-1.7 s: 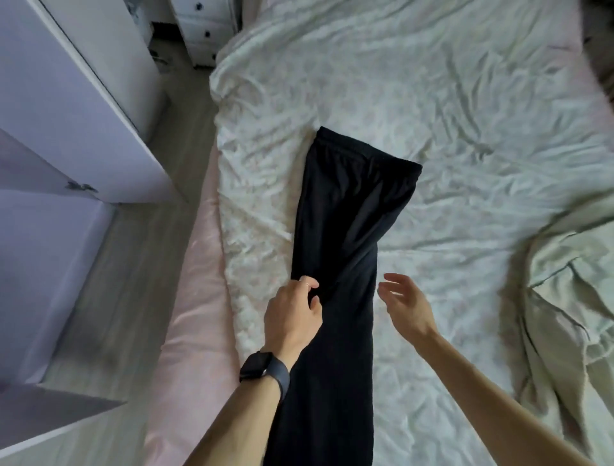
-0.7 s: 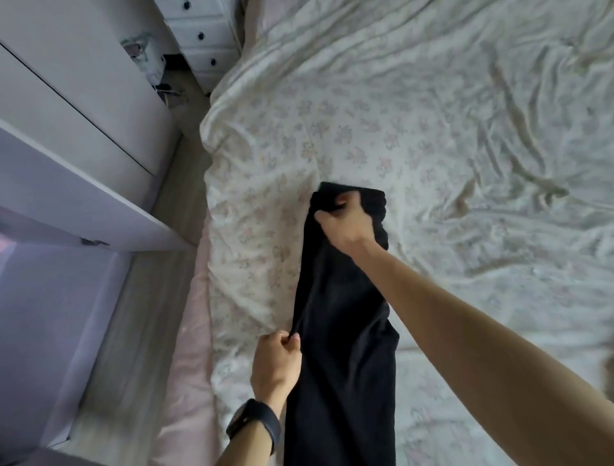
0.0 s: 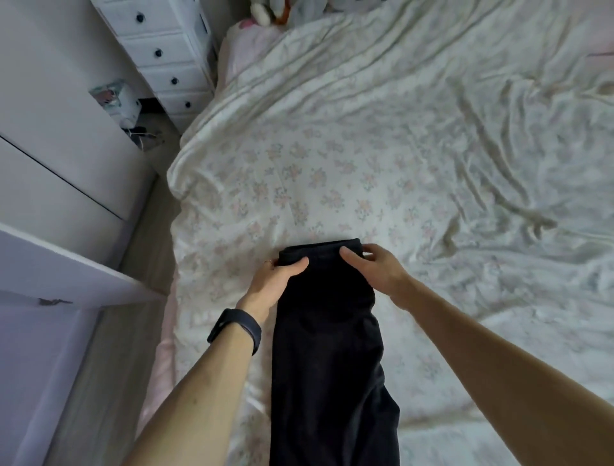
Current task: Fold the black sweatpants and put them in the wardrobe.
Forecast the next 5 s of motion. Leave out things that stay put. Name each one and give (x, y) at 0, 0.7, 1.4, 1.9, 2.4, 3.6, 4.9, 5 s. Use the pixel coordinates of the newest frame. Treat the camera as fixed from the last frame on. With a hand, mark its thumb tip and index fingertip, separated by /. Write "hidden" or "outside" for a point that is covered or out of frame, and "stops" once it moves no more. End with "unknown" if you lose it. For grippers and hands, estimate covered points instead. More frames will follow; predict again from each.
black sweatpants: (328, 360) (336, 372) (342, 393) (350, 391) (345, 414) outside outside outside
left hand: (313, 257)/(304, 263) (325, 267)/(303, 231) (355, 249)/(351, 223) (367, 235)/(363, 205) (311, 319)/(313, 291) outside outside outside
right hand: (341, 247)/(352, 250) (398, 353)/(405, 359) (394, 395)/(397, 406) (408, 394)/(418, 384) (415, 402)/(440, 374) outside outside outside

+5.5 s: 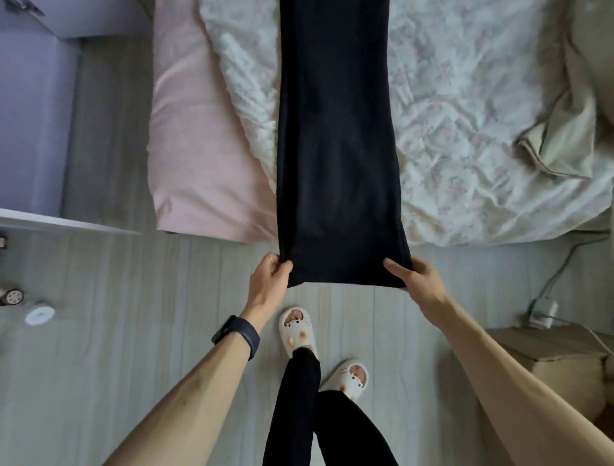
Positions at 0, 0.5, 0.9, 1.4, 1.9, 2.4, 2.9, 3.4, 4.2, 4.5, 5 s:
black sweatpants: (338, 120) (354, 42) (361, 20) outside (361, 7) outside (395, 146) (435, 169) outside outside (339, 13)
left hand: (289, 262)/(287, 266) (277, 279)/(314, 274) (271, 269)/(247, 253) (234, 216)/(237, 221) (205, 277)/(262, 268) (258, 285)/(252, 256) outside outside outside outside outside
right hand: (386, 261)/(386, 256) (470, 247)/(483, 242) (507, 252)/(499, 245) (499, 241)/(518, 255) (498, 278)/(473, 262) (583, 247)/(595, 209) outside/(595, 462) outside outside outside outside

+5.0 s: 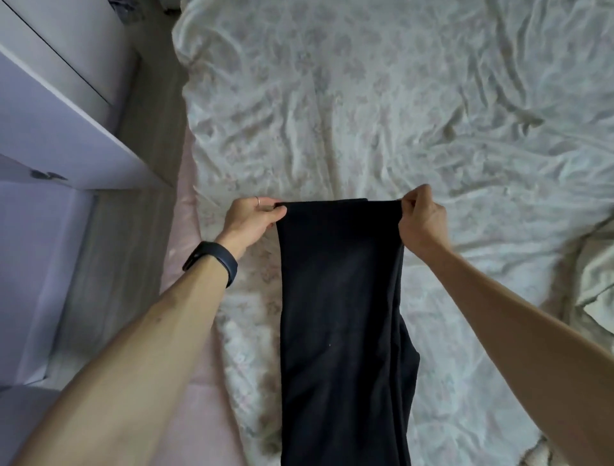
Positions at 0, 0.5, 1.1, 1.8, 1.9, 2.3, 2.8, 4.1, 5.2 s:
black sweatpants: (341, 327) (339, 318) (340, 316) (342, 316) (343, 317) (345, 321) (340, 323) outside (359, 431)
left hand: (285, 207)/(281, 201) (315, 242)/(301, 213) (339, 348)/(340, 312) (336, 358)/(340, 320) (337, 357)/(341, 321) (340, 348)/(342, 313) (313, 404)/(282, 377) outside (296, 360)/(286, 357)
right hand: (418, 210)/(410, 205) (365, 240)/(378, 220) (383, 364)/(390, 355) (381, 347)/(386, 351) (390, 344)/(390, 354) (382, 341)/(395, 317) (391, 436)/(409, 419) outside (403, 361)/(408, 352)

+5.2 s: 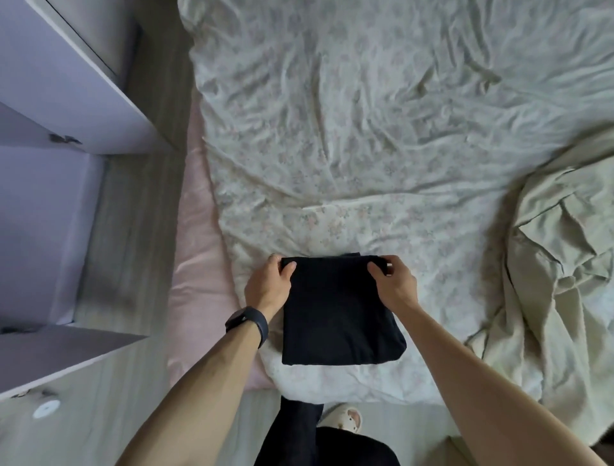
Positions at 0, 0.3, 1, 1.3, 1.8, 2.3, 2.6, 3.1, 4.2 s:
black sweatpants: (338, 310) (335, 308) (339, 302) (343, 307) (362, 291) (357, 297) (356, 290) (214, 325) hidden
left hand: (290, 260)/(283, 262) (314, 270)/(306, 243) (338, 270)/(333, 247) (358, 267)/(352, 249) (342, 255)/(328, 256) (322, 289)/(315, 265) (316, 282)/(311, 247) (62, 383)/outside unknown
right hand: (373, 260)/(378, 257) (362, 261)/(376, 240) (366, 308)/(402, 296) (358, 341)/(367, 350) (415, 293)/(431, 285) (399, 318)/(413, 287) (402, 311)/(413, 277) (350, 330)/(369, 215) unknown

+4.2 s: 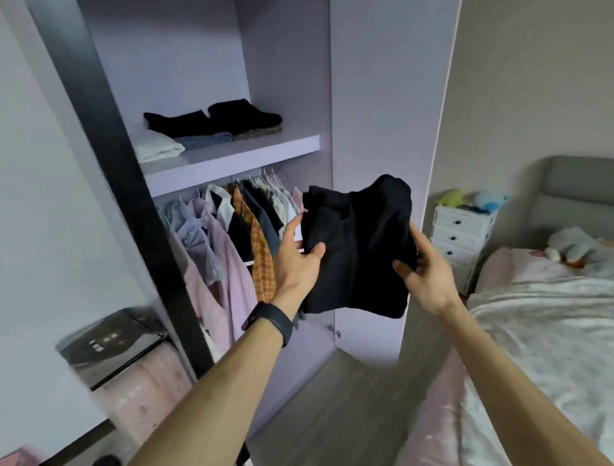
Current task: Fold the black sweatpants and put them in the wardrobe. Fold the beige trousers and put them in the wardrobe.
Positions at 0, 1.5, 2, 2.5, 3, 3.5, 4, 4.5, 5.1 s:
black sweatpants: (359, 250) (210, 78) (188, 106) (190, 107) (183, 115) (187, 112) (190, 104) (222, 98) hidden
left hand: (322, 245)/(305, 211) (180, 73)/(168, 65) (163, 111)/(158, 115) (177, 88)/(162, 85) (177, 113)/(162, 110) (183, 117)/(170, 111) (184, 115)/(176, 108) (196, 157)/(178, 149) (280, 410)/(257, 432)
right hand: (396, 263)/(404, 215) (240, 80)/(235, 63) (214, 109)/(208, 106) (193, 90)/(196, 89) (182, 115)/(185, 111) (189, 117)/(192, 116) (199, 115)/(194, 108) (217, 145)/(200, 138) (273, 335)/(259, 352)

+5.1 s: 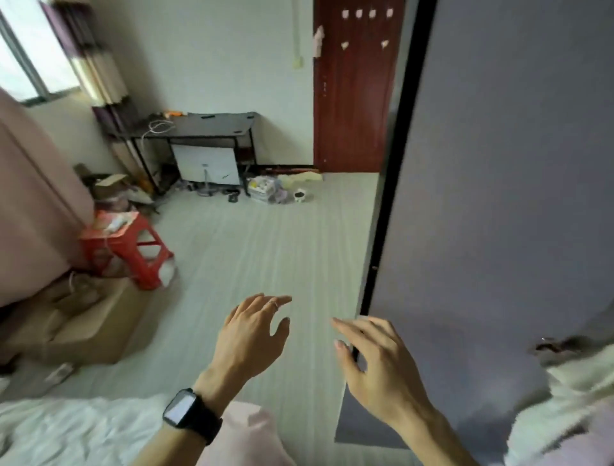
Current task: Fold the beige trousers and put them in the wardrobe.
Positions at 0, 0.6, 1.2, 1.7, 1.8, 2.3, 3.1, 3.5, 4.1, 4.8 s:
left hand: (285, 320)/(287, 299) (151, 227)/(154, 220) (104, 175)/(99, 172) (36, 227)/(23, 230) (12, 247)/outside outside outside outside outside outside
right hand: (340, 341)/(333, 320) (190, 206)/(190, 200) (146, 160)/(142, 157) (61, 186)/(50, 186) (34, 199)/(21, 200) outside outside outside outside outside

